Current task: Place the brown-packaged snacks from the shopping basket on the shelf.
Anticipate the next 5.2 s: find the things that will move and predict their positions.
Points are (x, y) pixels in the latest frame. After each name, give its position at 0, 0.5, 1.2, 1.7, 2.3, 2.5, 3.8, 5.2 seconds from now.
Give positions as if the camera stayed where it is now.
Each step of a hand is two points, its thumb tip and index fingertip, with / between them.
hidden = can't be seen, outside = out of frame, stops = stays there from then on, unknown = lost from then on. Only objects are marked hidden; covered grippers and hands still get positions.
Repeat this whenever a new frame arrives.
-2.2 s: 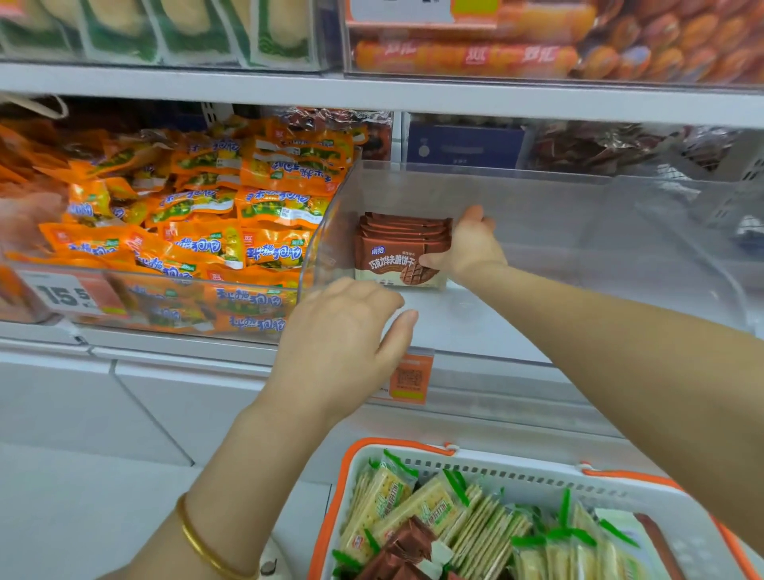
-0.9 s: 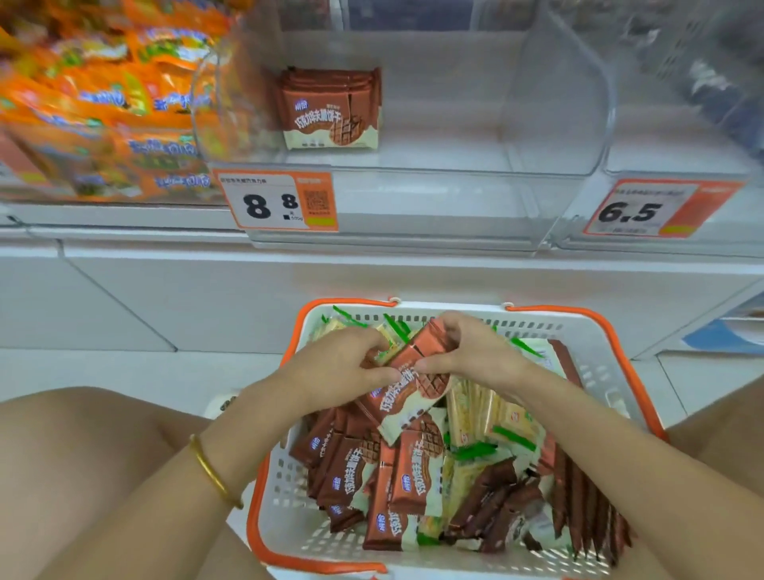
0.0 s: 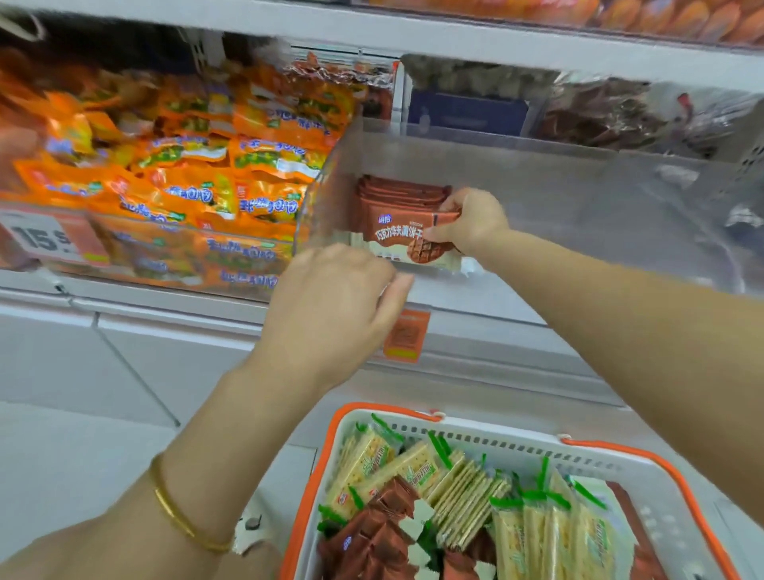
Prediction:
brown chocolate biscuit pack: (408, 233) (390, 232) (405, 239) (405, 239) (405, 239) (405, 239) hidden hidden
brown chocolate biscuit pack: (466, 568) (466, 568) (466, 568) outside (470, 560) (484, 488) (392, 234) (395, 237)
yellow cracker pack with green ends: (592, 541) (592, 541) (592, 541) (592, 541) (592, 541) (592, 541) (592, 541) (589, 576)
left hand: (404, 268)/(373, 298) (406, 271)/(379, 294) (455, 412)/(447, 414) (457, 494)/(452, 499) (475, 523)/(466, 500) (469, 477)/(465, 467) (405, 266)/(385, 280) (519, 513)/(518, 501)
right hand: (423, 234)/(440, 216) (410, 229)/(439, 193) (500, 388)/(533, 376) outside/(446, 539) (494, 521)/(506, 506) (518, 455)/(536, 442) (413, 236)/(442, 197) (573, 564)/(569, 480)

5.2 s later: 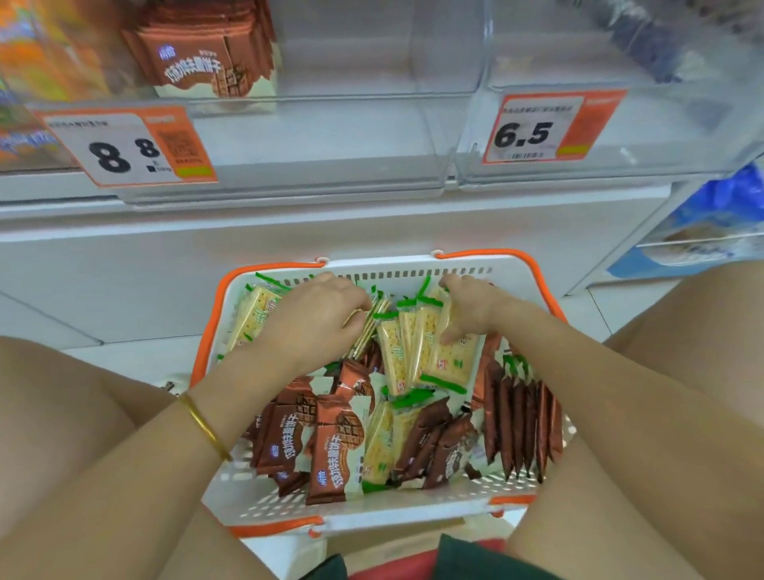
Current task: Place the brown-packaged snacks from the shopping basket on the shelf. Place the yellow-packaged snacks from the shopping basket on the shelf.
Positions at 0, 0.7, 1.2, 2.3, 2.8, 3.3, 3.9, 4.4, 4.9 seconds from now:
yellow cracker pack with green ends: (455, 349) (427, 245) outside (473, 46) (487, 25) (496, 24) stops
yellow cracker pack with green ends: (427, 341) (427, 341) (427, 341) (427, 341) (427, 341) (427, 341) (425, 336) (511, 185) (512, 41)
left hand: (363, 304)/(371, 299) (382, 235)/(397, 237) outside outside outside (393, 286)/(404, 283) (422, 318)/(413, 295) (499, 141)/(497, 128) outside
right hand: (438, 342)/(440, 286) (476, 217)/(464, 220) outside (509, 31)/(524, 24) outside (443, 304)/(440, 285) (417, 309)/(419, 285) (582, 129)/(558, 110) (517, 28)/(538, 4)

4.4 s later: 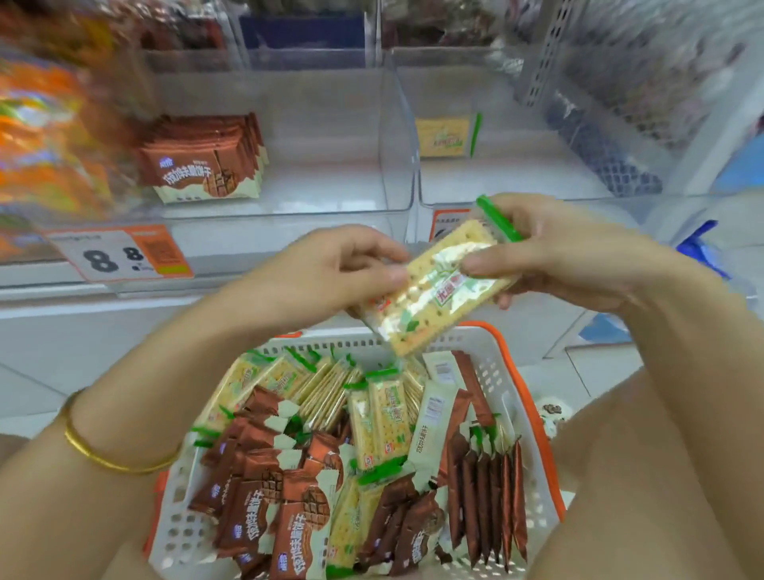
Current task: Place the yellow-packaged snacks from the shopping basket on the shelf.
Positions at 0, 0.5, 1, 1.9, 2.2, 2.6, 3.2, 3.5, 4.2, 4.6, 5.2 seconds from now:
yellow cracker pack with green ends: (442, 285) (463, 147) (435, 147) (446, 140) (446, 140) (446, 140) (446, 140) hidden hidden hidden hidden
yellow cracker pack with green ends: (389, 416) (389, 416) (389, 416) (389, 416) (389, 416) (392, 419) (387, 337) (505, 128) (438, 153) (436, 155) (447, 157)
left hand: (413, 263)/(417, 247) (438, 127)/(415, 79) (424, 144)/(415, 77) (429, 133)/(428, 76) (349, 357)/(362, 353) (335, 366)/(347, 359) (375, 362)/(377, 344) (438, 136)/(427, 102) (428, 139)/(422, 99) (425, 139)/(422, 85) (347, 357)/(358, 350)
right hand: (471, 260)/(462, 237) (462, 141)/(480, 121) (446, 143)/(487, 109) (461, 109)/(487, 84) (387, 349)/(382, 341) (389, 394)/(373, 363) (399, 329)/(405, 307) (544, 116)/(532, 117) (455, 150)/(478, 125) (470, 127)/(490, 108) (383, 373)/(387, 367)

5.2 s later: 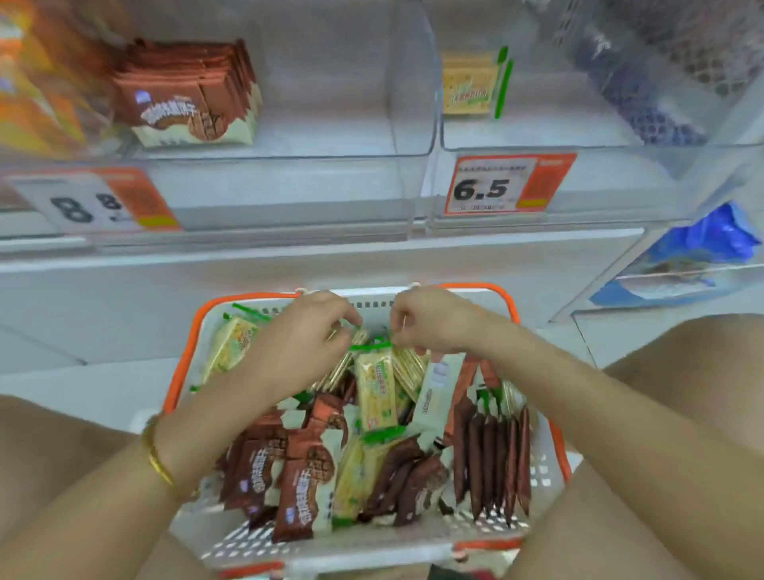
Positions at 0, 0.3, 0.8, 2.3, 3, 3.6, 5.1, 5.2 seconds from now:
yellow cracker pack with green ends: (376, 389) (377, 392) (377, 336) (455, 98) (470, 90) stops
yellow cracker pack with green ends: (417, 337) (417, 337) (417, 337) (417, 337) (417, 337) (407, 338) (589, 44) (572, 38)
left hand: (354, 321)/(365, 314) (340, 327)/(350, 320) (363, 349)/(360, 325) (447, 81)/(448, 3) (440, 83)/(449, 19) (349, 336)/(362, 327) (430, 53)/(424, 25) (450, 49)/(423, 4)
right hand: (391, 338)/(395, 332) (367, 383)/(359, 330) (372, 329)/(384, 316) (462, 96)/(508, 67) (524, 6)/outside (392, 339)/(411, 318) (632, 6)/(639, 16) (586, 18)/(600, 17)

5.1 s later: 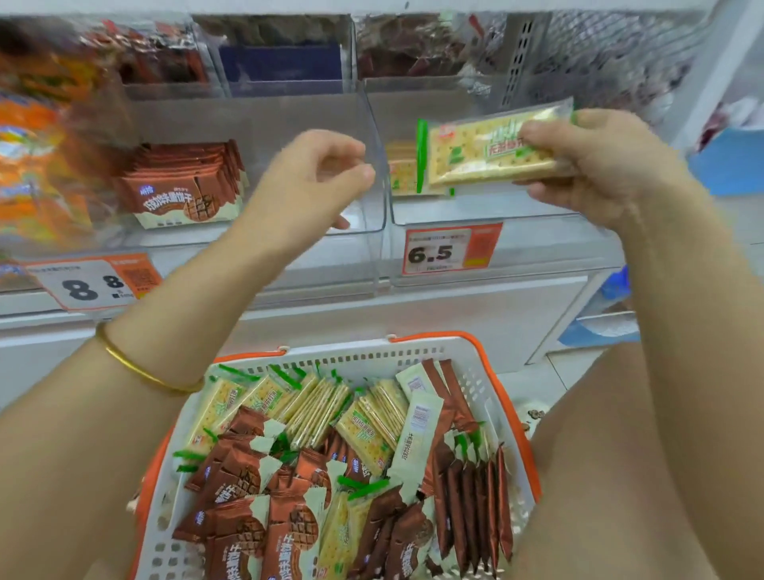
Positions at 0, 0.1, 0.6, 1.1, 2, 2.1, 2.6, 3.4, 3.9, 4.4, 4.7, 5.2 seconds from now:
yellow cracker pack with green ends: (495, 147) (489, 138) (418, 183) (417, 185) (423, 190) (423, 190) (423, 190) (423, 190) (423, 190) hidden hidden hidden
yellow cracker pack with green ends: (394, 401) (394, 401) (394, 401) (394, 401) (394, 401) (388, 403) (388, 403) (370, 330) (473, 152) (415, 188) stops
left hand: (371, 163)/(366, 144) (389, 157)/(368, 125) (396, 187)/(379, 114) (404, 179)/(376, 109) (334, 403)/(344, 395) (337, 403)/(346, 393) (348, 414)/(354, 395) (340, 334)/(339, 311) (389, 157)/(376, 130) (396, 190)/(388, 130) (399, 189)/(390, 129) (403, 195)/(391, 141)
right hand: (514, 127)/(520, 133) (493, 128)/(504, 126) (425, 178)/(452, 160) (438, 159)/(472, 137) (389, 395)/(383, 384) (396, 383)/(383, 375) (390, 393)/(384, 383) (401, 328)/(404, 312) (488, 153)/(506, 137) (429, 189)/(449, 156) (423, 197)/(455, 144) (432, 177)/(455, 156)

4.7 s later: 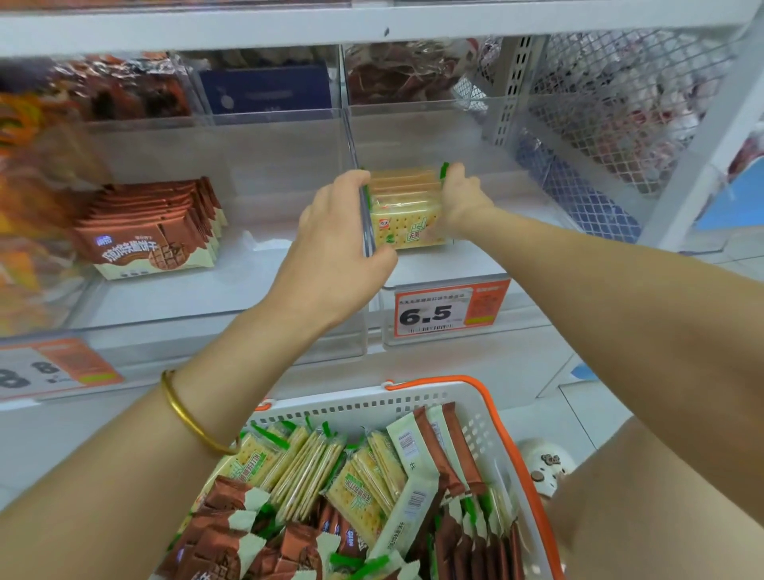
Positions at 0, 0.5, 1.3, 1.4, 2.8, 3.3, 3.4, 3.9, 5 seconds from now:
yellow cracker pack with green ends: (408, 224) (409, 222) (413, 224) (413, 225) (417, 242) stops
yellow cracker pack with green ends: (386, 460) (386, 460) (386, 460) (386, 460) (386, 460) (377, 461) (377, 463) (347, 455) (461, 196)
left hand: (387, 241)/(374, 172) (391, 252)/(375, 188) (387, 251)/(376, 185) (387, 252)/(376, 187) (311, 445)/(329, 427) (302, 455)/(316, 438) (307, 457)/(321, 440) (364, 495)/(349, 429) (375, 204)/(363, 166)
right hand: (418, 233)/(451, 173) (427, 212)/(452, 188) (423, 223)/(458, 176) (425, 220)/(457, 173) (377, 434)/(387, 430) (369, 492)/(390, 480) (372, 502)/(392, 484) (343, 450)/(344, 450) (481, 200)/(490, 194)

